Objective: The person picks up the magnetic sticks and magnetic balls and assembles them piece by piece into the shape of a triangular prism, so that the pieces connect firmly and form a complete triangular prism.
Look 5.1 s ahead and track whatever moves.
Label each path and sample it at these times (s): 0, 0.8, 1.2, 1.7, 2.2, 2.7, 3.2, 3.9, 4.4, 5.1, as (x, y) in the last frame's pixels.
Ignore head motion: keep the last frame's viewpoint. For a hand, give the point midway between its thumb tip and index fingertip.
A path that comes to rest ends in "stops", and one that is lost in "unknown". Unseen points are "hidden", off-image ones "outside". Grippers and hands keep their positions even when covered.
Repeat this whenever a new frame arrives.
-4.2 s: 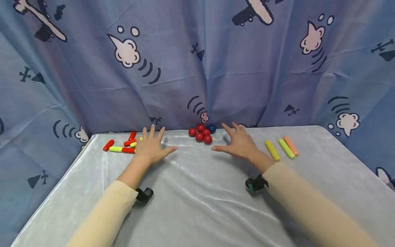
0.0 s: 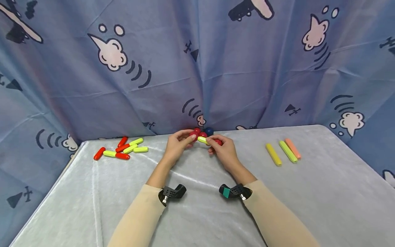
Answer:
red magnetic ball: (218, 142) (213, 161) (213, 160) (213, 159) (214, 163) (200, 150) (193, 150) stops
red magnetic ball: (193, 137) (199, 138) (201, 136) (201, 136) (212, 135) (216, 140) (220, 145) (215, 153) (215, 154) (218, 152)
red magnetic ball: (188, 134) (188, 134) (188, 134) (188, 134) (188, 134) (188, 134) (188, 134) (187, 132) (200, 133) (207, 130)
short neon yellow magnetic stick: (203, 140) (206, 151) (208, 149) (207, 150) (213, 150) (211, 146) (206, 149) stops
short neon yellow magnetic stick: (141, 150) (145, 145) (147, 143) (190, 143) (199, 138) (214, 131) (210, 139) (208, 141) (208, 141) (212, 140)
left hand: (201, 133) (162, 139) (157, 144) (202, 142) (210, 136) (214, 151) (199, 139) (197, 130) (209, 132) (169, 136)
right hand: (213, 138) (207, 138) (209, 137) (209, 137) (214, 135) (220, 133) (214, 139) (212, 140) (211, 140) (216, 132)

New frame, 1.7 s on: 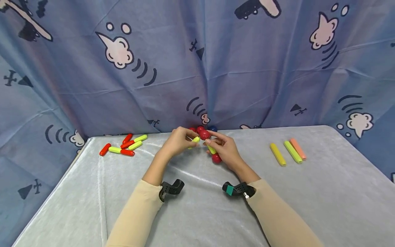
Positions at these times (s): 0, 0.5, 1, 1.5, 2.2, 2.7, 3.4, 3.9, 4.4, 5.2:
red magnetic ball: (217, 158) (217, 161) (204, 149) (197, 148) (195, 150) (196, 150) (198, 150) (198, 149) (197, 151) (198, 154)
red magnetic ball: (205, 134) (216, 134) (220, 139) (223, 143) (219, 152) stops
red magnetic ball: (193, 130) (193, 130) (193, 130) (193, 130) (191, 130) (204, 131) (211, 129) (213, 128) (212, 130) (209, 132)
short neon yellow magnetic stick: (194, 141) (203, 136) (218, 130) (214, 137) (212, 139) (212, 139) (216, 139) (218, 140) (217, 141) (215, 142)
short neon yellow magnetic stick: (135, 145) (135, 145) (135, 145) (135, 145) (135, 145) (135, 145) (135, 145) (138, 144) (177, 134) (203, 142)
left hand: (206, 141) (214, 134) (218, 149) (203, 137) (201, 129) (213, 131) (173, 134) (148, 142) (186, 131) (210, 140)
right hand: (213, 136) (218, 134) (224, 132) (218, 137) (215, 139) (215, 139) (220, 131) (221, 131) (221, 132) (219, 134)

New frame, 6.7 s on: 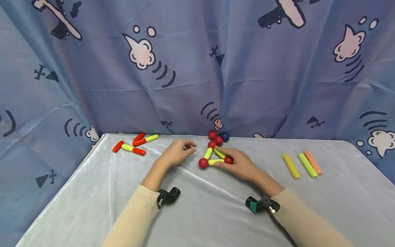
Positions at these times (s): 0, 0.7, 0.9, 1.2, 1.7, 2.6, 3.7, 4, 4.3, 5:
red magnetic ball: (203, 163) (204, 164) (204, 164) (204, 164) (205, 164) (203, 171) (202, 169) (203, 167) (202, 167) (200, 168)
red magnetic ball: (228, 161) (230, 161) (230, 161) (230, 161) (230, 162) (228, 165) (228, 165) (229, 164) (228, 170) (226, 179)
red magnetic ball: (212, 145) (214, 146) (214, 146) (214, 145) (214, 146) (209, 151) (211, 150) (213, 148) (215, 150) (220, 157)
short neon yellow magnetic stick: (215, 162) (217, 162) (217, 162) (217, 162) (217, 163) (215, 168) (215, 167) (216, 166) (215, 167) (212, 173)
short neon yellow magnetic stick: (220, 153) (222, 154) (221, 153) (222, 154) (222, 155) (219, 158) (219, 158) (220, 156) (221, 159) (223, 166)
short neon yellow magnetic stick: (208, 154) (210, 154) (211, 154) (211, 154) (211, 155) (208, 160) (208, 159) (210, 157) (211, 157) (212, 162)
short neon yellow magnetic stick: (152, 138) (156, 137) (156, 138) (156, 136) (170, 129) (209, 141) (212, 141) (214, 140) (217, 141) (221, 147)
short red magnetic stick: (139, 143) (139, 143) (139, 143) (139, 143) (139, 143) (139, 143) (139, 143) (142, 141) (145, 140) (152, 138)
left hand: (202, 147) (161, 137) (162, 138) (162, 137) (178, 129) (216, 141) (183, 131) (161, 134) (156, 139) (162, 136)
right hand: (222, 154) (223, 156) (223, 156) (223, 156) (223, 157) (220, 162) (221, 161) (222, 159) (223, 158) (225, 155)

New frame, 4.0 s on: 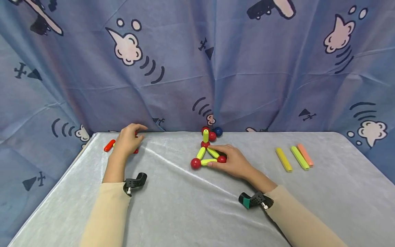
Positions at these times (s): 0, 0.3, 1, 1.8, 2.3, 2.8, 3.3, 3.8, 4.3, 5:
red magnetic ball: (196, 163) (195, 164) (193, 165) (195, 162) (199, 152) (199, 151) (199, 151) (200, 148) (202, 147) (207, 146)
red magnetic ball: (222, 160) (221, 166) (219, 175) (213, 183) (204, 174) (203, 173) (203, 173) (199, 169) (195, 166) (195, 164)
red magnetic ball: (206, 145) (208, 146) (213, 153) (221, 160) (224, 158) (224, 158) (223, 158) (223, 158) (221, 160) (222, 162)
short neon yellow magnetic stick: (209, 162) (208, 164) (205, 169) (203, 171) (201, 162) (201, 161) (201, 161) (200, 158) (200, 156) (202, 154)
short neon yellow magnetic stick: (213, 152) (214, 155) (216, 162) (217, 170) (214, 166) (213, 166) (213, 166) (210, 164) stops
short neon yellow magnetic stick: (201, 154) (202, 154) (203, 158) (208, 161) (211, 155) stops
short neon yellow magnetic stick: (206, 136) (208, 138) (213, 143) (223, 152) (225, 150) (225, 151) (225, 151) (224, 151) (222, 153) (223, 155)
short red magnetic stick: (134, 139) (136, 138) (143, 136) (188, 139) (196, 142) (201, 142) (199, 142) (200, 139) (203, 138) (207, 137)
short red magnetic stick: (130, 135) (130, 135) (130, 135) (130, 135) (130, 135) (130, 135) (130, 135) (132, 135) (134, 135) (171, 135)
left hand: (153, 132) (148, 137) (154, 134) (198, 135) (204, 138) (210, 142) (209, 139) (155, 126) (143, 134) (179, 133)
right hand: (214, 156) (216, 154) (218, 151) (219, 164) (218, 159) stops

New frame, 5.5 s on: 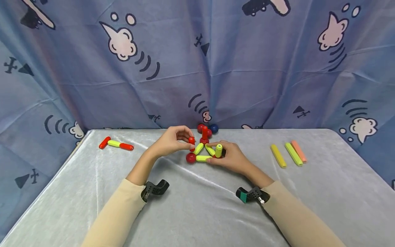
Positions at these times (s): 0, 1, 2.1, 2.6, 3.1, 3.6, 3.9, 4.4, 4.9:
red magnetic ball: (204, 142) (213, 145) (224, 157) stops
red magnetic ball: (191, 158) (190, 151) (199, 152) stops
red magnetic ball: (217, 158) (209, 167) (205, 174) stops
red magnetic ball: (201, 128) (201, 128) (201, 128) (202, 128) (195, 122) (197, 131) stops
short neon yellow magnetic stick: (198, 149) (201, 148) (211, 154) stops
short neon yellow magnetic stick: (210, 150) hidden (215, 165) stops
short neon yellow magnetic stick: (218, 151) (211, 158) (205, 166) stops
short red magnetic stick: (204, 133) (214, 136) (226, 148) stops
left hand: (200, 143) (198, 150) (200, 134) (211, 132) (205, 124) (206, 133) (207, 134) (203, 139) (196, 135)
right hand: (213, 152) (225, 141) (218, 159) (218, 159) (217, 158) (217, 158) (217, 158) (220, 155) (230, 130)

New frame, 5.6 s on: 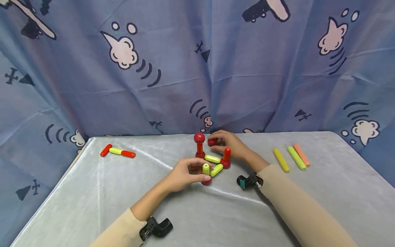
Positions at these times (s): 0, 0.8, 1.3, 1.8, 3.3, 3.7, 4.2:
red magnetic ball: (212, 142) (214, 140) (205, 162) stops
blue magnetic ball: (216, 134) (216, 134) (216, 134) (216, 134) (227, 145) stops
right hand: (217, 144) (221, 141) (211, 163) (226, 134) (232, 144) (256, 136) (282, 147)

